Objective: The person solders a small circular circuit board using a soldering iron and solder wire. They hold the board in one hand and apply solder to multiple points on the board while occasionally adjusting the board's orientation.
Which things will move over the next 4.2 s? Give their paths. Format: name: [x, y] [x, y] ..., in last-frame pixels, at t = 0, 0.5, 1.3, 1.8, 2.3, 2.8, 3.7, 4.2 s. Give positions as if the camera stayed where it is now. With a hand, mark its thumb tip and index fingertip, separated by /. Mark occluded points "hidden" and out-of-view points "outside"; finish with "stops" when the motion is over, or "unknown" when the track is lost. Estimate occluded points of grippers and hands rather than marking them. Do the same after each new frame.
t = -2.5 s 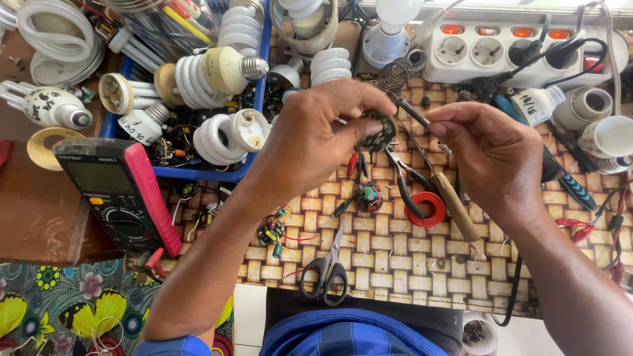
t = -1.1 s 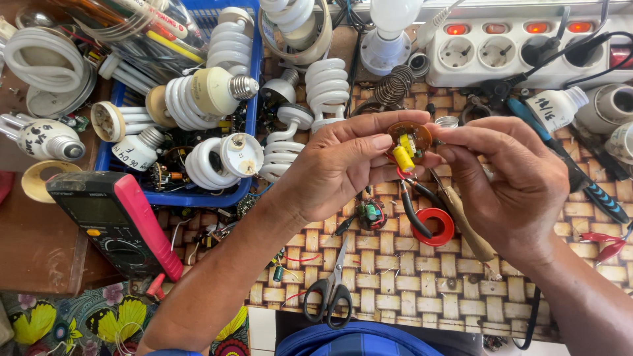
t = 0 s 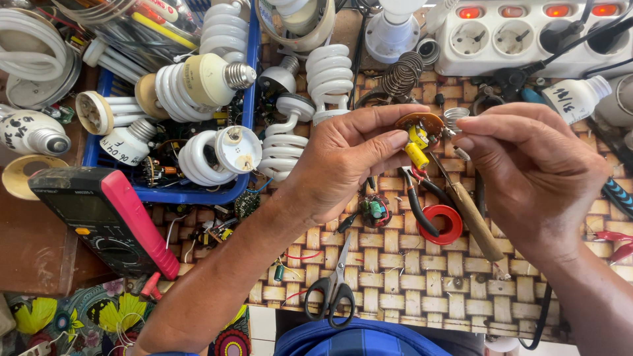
left hand: [405, 138]/[427, 111] [412, 146]/[428, 122] [406, 143]/[425, 122] [409, 149]/[428, 123] [417, 159]/[427, 126] [416, 156]/[428, 127] [415, 156]/[426, 129] [405, 137]/[426, 127]
right hand: [456, 132]/[463, 129] [453, 133]/[458, 132] [456, 131]/[463, 126] [456, 140]/[460, 146] [455, 138]/[469, 140] [454, 133]/[463, 133] [449, 134]/[451, 142] [447, 138]/[450, 138]

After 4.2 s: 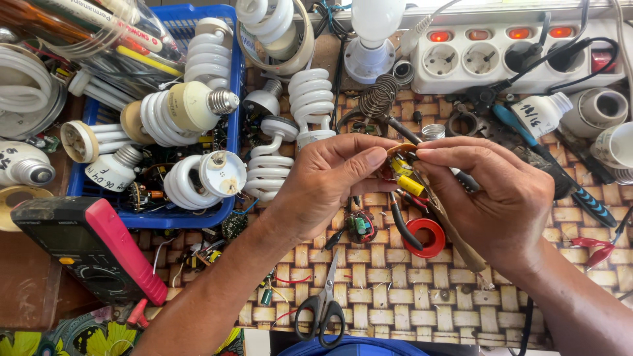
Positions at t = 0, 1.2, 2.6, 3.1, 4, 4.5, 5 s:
small round circuit board: [403, 156] [401, 166] [394, 165] [390, 164] [377, 173] [373, 190] [370, 163]
left hand: [381, 158]/[401, 148] [388, 176]/[403, 157] [398, 181]/[396, 151] [388, 177]/[401, 144] [380, 177]/[383, 160] [372, 195]/[379, 181] [374, 166]/[373, 152]
right hand: [421, 158]/[423, 158] [419, 166]/[417, 168] [401, 185]/[414, 151] [416, 172]/[420, 144] [407, 198]/[407, 193] [392, 271]/[404, 270] [405, 208]/[400, 205]

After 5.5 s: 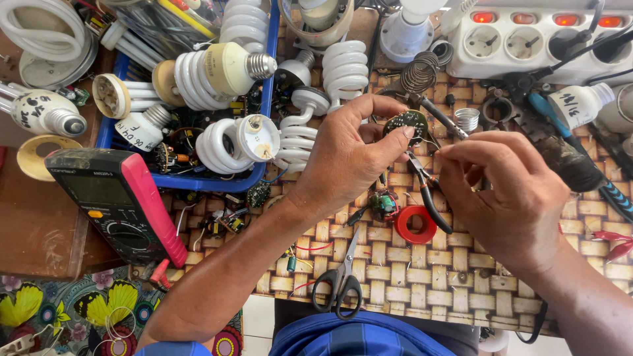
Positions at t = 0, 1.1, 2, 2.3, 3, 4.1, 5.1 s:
small round circuit board: [405, 127] [414, 129] [413, 132] [415, 134] [410, 135] [388, 121] [392, 122]
soldering iron: [464, 137] [464, 137] [464, 137] [464, 137] [464, 137] [519, 139] [519, 150]
left hand: [411, 129]/[409, 116] [420, 134]/[418, 118] [424, 135]/[414, 116] [425, 142]/[416, 119] [415, 138]/[410, 123] [393, 122]/[390, 114] [396, 122]/[392, 117]
right hand: [440, 155]/[449, 159] [446, 145]/[458, 156] [432, 159]/[440, 167] [432, 158]/[440, 167] [490, 130]/[495, 138] [520, 161]/[539, 142] [499, 167]/[536, 156]

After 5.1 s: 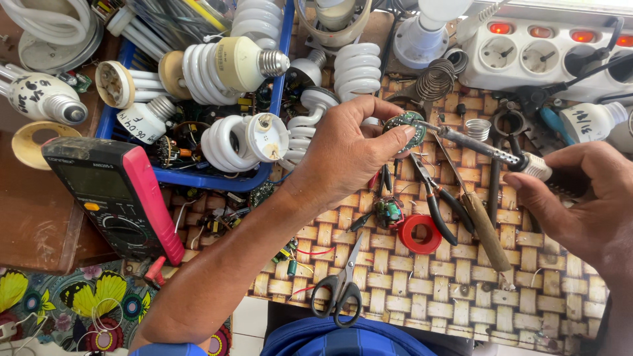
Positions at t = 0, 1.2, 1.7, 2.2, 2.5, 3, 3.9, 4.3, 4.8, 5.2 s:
small round circuit board: [405, 130] [405, 132] [406, 133] [407, 133] [406, 131] [407, 132] [406, 130] [419, 142] [429, 157] [436, 154]
soldering iron: [534, 166] [529, 167] [536, 166] [537, 166] [536, 167] [531, 166] [536, 162] [541, 160] [481, 170] [492, 167]
left hand: [411, 130]/[406, 124] [413, 133]/[408, 128] [414, 135]/[409, 123] [415, 136]/[412, 123] [413, 134]/[410, 123] [415, 135]/[411, 125] [416, 133]/[410, 122] [428, 147]/[424, 134] [439, 159]/[435, 146] [445, 162]/[441, 141]
right hand: [509, 181]/[547, 172] [505, 184]/[546, 169] [508, 182]/[547, 167] [509, 181]/[556, 164] [508, 182]/[554, 166] [504, 182]/[547, 167] [508, 172]/[554, 161] [506, 171]/[539, 155] [443, 184]/[447, 181] [451, 178]/[457, 173]

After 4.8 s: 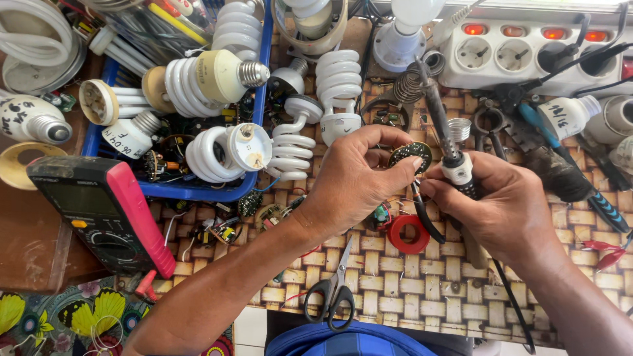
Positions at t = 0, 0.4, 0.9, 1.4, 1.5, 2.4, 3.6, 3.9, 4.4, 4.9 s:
small round circuit board: [410, 158] [416, 154] [418, 158] [414, 160] [412, 161] [410, 161] [388, 135] stops
soldering iron: [457, 169] [466, 166] [463, 164] [457, 166] [456, 167] [460, 167] [521, 159] [516, 160] [519, 157] [524, 158]
left hand: [419, 160]/[415, 147] [425, 162]/[421, 142] [423, 162]/[422, 145] [422, 163]/[417, 147] [423, 162]/[417, 146] [417, 160]/[415, 147] [394, 136]/[393, 123] [393, 137]/[392, 124] [392, 135]/[394, 128] [392, 136]/[394, 129]
right hand: [427, 183]/[430, 181] [434, 177]/[439, 172] [430, 176]/[437, 176] [426, 178]/[433, 178] [426, 179]/[433, 179] [431, 182]/[436, 180] [495, 169]/[517, 152] [492, 169]/[511, 153] [491, 166]/[514, 144] [493, 165]/[519, 143]

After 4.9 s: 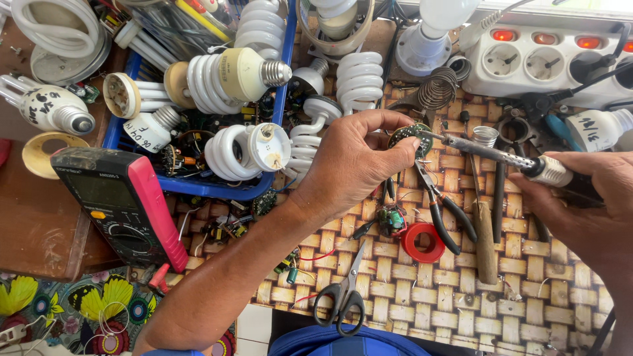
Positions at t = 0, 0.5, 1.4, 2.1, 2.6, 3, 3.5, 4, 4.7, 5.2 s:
small round circuit board: [410, 141] [411, 140] [406, 138] [401, 139] [398, 141] [402, 141] [404, 139] [405, 138] [407, 138] [431, 161]
soldering iron: [551, 171] [549, 172] [546, 170] [544, 170] [544, 171] [548, 171] [555, 168] [545, 169] [537, 172] [506, 172]
left hand: [416, 143]/[418, 135] [417, 141]/[419, 134] [409, 142]/[410, 126] [402, 146]/[404, 129] [402, 149]/[403, 130] [407, 148]/[409, 140] [408, 145]/[409, 133] [408, 143]/[411, 134] [407, 139]/[412, 128] [438, 163]/[437, 146]
right hand: [518, 177]/[546, 155] [518, 179]/[552, 156] [515, 177]/[553, 160] [516, 180]/[553, 154] [517, 180]/[555, 153] [520, 181]/[561, 152] [525, 176]/[565, 150] [512, 181]/[551, 155] [506, 182]/[542, 161] [458, 185]/[462, 172]

